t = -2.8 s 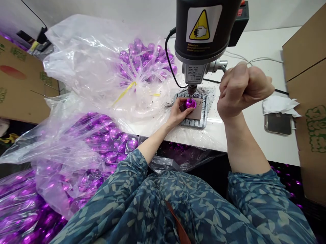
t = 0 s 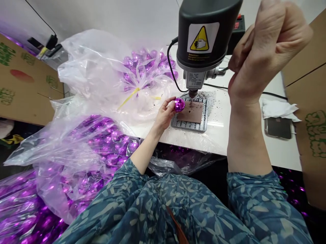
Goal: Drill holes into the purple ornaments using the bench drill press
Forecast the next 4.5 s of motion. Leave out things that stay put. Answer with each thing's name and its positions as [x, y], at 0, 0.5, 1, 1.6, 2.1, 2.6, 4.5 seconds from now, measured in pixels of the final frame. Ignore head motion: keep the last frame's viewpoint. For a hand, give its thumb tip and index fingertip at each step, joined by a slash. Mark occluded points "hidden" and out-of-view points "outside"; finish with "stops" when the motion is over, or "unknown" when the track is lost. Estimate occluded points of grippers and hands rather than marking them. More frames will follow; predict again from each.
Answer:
shiny purple ornament: [179, 105] [186, 104] [189, 107] [191, 108] [191, 107] [191, 108] hidden
drill press feed lever: [226, 68] [227, 69] [227, 70] [223, 73] [223, 76] [223, 71] [227, 62]
left hand: [175, 99]/[175, 97] [189, 108]/[184, 98] [194, 113]/[187, 102] [196, 112]/[188, 104] [195, 113]/[188, 104] [196, 112]/[189, 104] [174, 77]/[169, 78]
right hand: outside/[252, 48] outside/[256, 48] outside/[258, 46] [260, 31]/[240, 76] [238, 73]/[235, 94] [256, 21]/[248, 70] outside/[261, 51]

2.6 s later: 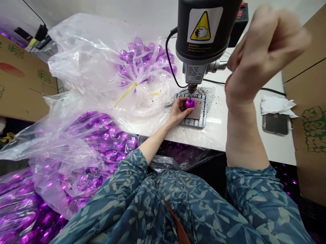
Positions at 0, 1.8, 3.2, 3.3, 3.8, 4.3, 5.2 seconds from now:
drill press feed lever: [225, 64] [229, 53] [228, 61] [228, 60] [227, 62] [223, 66] [226, 63]
left hand: [195, 108]/[188, 99] [173, 72]/[168, 73] [187, 104]/[183, 96] [189, 106]/[184, 96] [193, 109]/[189, 98] stops
right hand: [263, 7]/[251, 63] outside/[265, 42] outside/[272, 19] outside/[268, 19] outside/[261, 31] [254, 44]/[240, 82] outside/[258, 44]

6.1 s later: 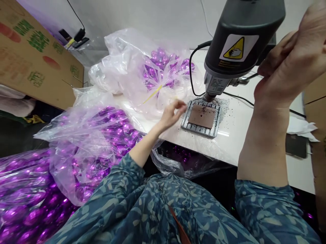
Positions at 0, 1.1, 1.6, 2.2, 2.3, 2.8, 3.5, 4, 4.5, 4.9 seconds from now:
shiny purple ornament: hidden [174, 85] [179, 102] [190, 107] [191, 108] [196, 108] [203, 113] stops
drill press feed lever: [253, 76] [254, 77] [253, 77] [253, 78] [253, 79] [251, 79] [253, 79] [251, 81] [247, 85] [246, 86]
left hand: [186, 108]/[186, 109] [178, 85]/[176, 81] [175, 93]/[178, 96] [185, 100]/[190, 102] [186, 103]/[191, 103] [200, 110]/[194, 104] [205, 119]/[201, 109] [209, 119]/[202, 109] stops
right hand: [311, 2]/[308, 46] outside/[293, 62] outside/[293, 56] [318, 8]/[296, 56] [324, 13]/[299, 54] [314, 12]/[299, 51] outside/[297, 54] [317, 20]/[277, 67] [275, 75]/[261, 102] [258, 92]/[250, 111]

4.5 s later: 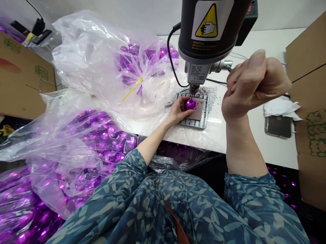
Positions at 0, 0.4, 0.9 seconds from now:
right hand: [257, 52]/[245, 87] [241, 75]/[236, 98] [266, 12]/[248, 67]

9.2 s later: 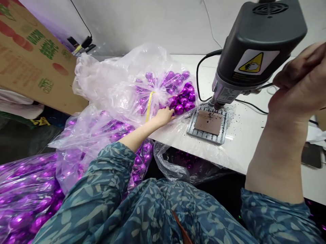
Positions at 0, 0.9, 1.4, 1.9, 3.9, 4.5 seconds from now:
shiny purple ornament: hidden [198, 115] [204, 116] [209, 119] hidden hidden
left hand: [173, 117]/[173, 113] [198, 113]/[195, 110] [205, 116]/[201, 111] [210, 124]/[208, 114] [188, 169]/[192, 166] [190, 106]/[191, 102]
right hand: outside/[312, 64] outside outside/[310, 44] unknown

